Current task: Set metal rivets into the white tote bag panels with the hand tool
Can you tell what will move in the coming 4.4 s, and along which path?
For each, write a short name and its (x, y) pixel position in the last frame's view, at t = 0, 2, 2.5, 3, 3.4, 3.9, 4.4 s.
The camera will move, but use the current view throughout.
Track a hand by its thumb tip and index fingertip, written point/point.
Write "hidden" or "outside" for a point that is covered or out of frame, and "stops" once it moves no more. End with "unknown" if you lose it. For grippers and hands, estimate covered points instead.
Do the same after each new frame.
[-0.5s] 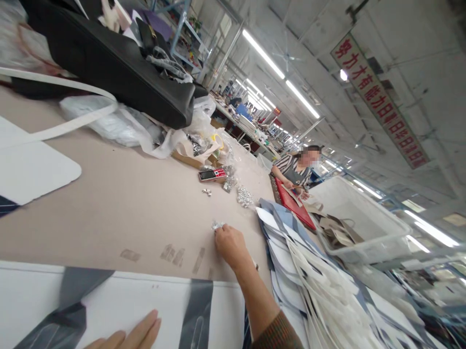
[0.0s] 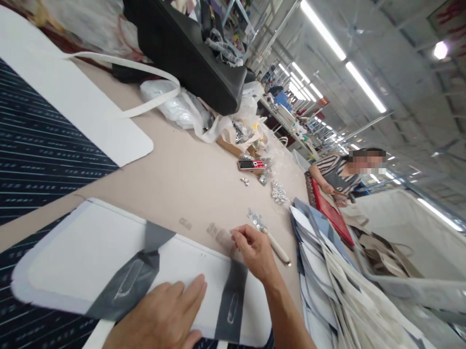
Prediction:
white-handled rivet setting tool: (277, 248) (296, 269) (241, 268) (229, 260) (230, 260) (223, 258) (199, 230)
small round metal washer: (232, 234) (203, 257) (203, 257) (203, 257) (203, 257) (203, 257) hidden
right hand: (235, 233)/(230, 241) (307, 266)/(311, 257) (272, 244)/(259, 257) (262, 240)/(253, 249) (260, 236)/(249, 245) (242, 241)/(227, 250) (185, 209)/(177, 223)

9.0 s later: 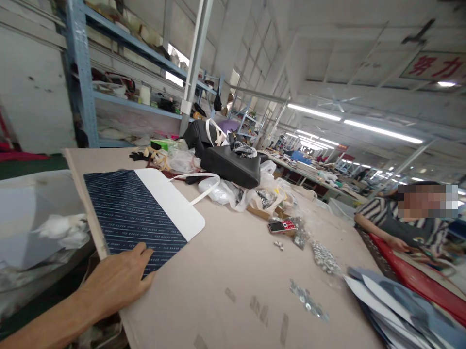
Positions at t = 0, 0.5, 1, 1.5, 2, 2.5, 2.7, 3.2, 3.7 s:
white and navy tote bag panel: (140, 215) (140, 235) (153, 305) (163, 311) (165, 344) outside outside stops
left hand: (152, 265)/(152, 255) (194, 283)/(198, 293) (166, 240)/(166, 234) (176, 239)/(179, 232) (189, 267)/(186, 260) (214, 302)/(212, 298) (216, 325)/(217, 308) outside outside

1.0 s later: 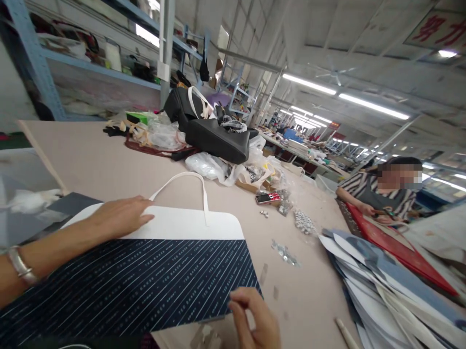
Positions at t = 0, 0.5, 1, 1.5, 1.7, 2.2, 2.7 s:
white and navy tote bag panel: (146, 267) (156, 270) (159, 292) (176, 337) (174, 345) stops
small round metal washer: hidden hidden hidden (204, 321) (200, 328) (195, 328) hidden
left hand: (150, 211)/(152, 206) (162, 210)/(165, 205) (177, 234)/(174, 229) (201, 259)/(199, 256) (203, 275)/(204, 263) (202, 291)/(202, 293) (207, 295)/(202, 295)

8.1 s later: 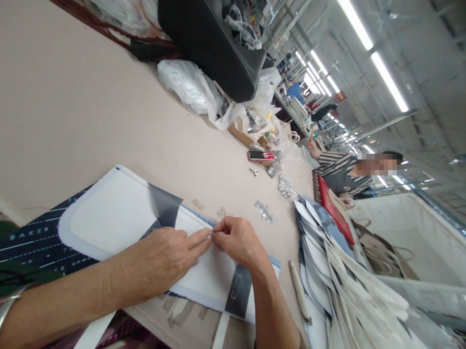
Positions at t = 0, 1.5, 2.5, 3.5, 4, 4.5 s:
white-handled rivet setting tool: (300, 291) (301, 269) (238, 242) (241, 243) (230, 209) (222, 219)
right hand: (218, 236)/(212, 237) (333, 269)/(321, 259) (270, 223)/(264, 227) (264, 222)/(249, 224) (210, 182)/(197, 195) (203, 195)/(192, 205)

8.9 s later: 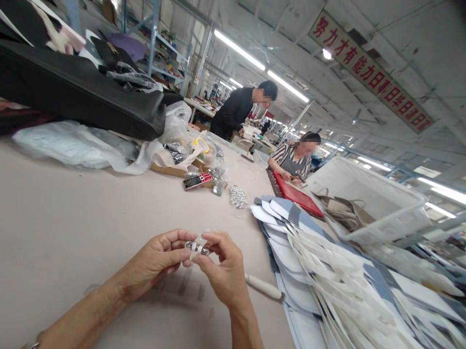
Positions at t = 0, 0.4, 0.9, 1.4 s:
silver snap rivet piece: (189, 245) (172, 252) hidden hidden
silver snap rivet fastener: (202, 249) (198, 241) (180, 248) (185, 248)
left hand: (196, 250)/(196, 242) (181, 226)/(192, 228) (169, 221)/(191, 224) (165, 227)/(188, 222)
right hand: (195, 257)/(199, 240) (201, 247)/(197, 238) (185, 258)/(181, 254) (180, 254)/(179, 244)

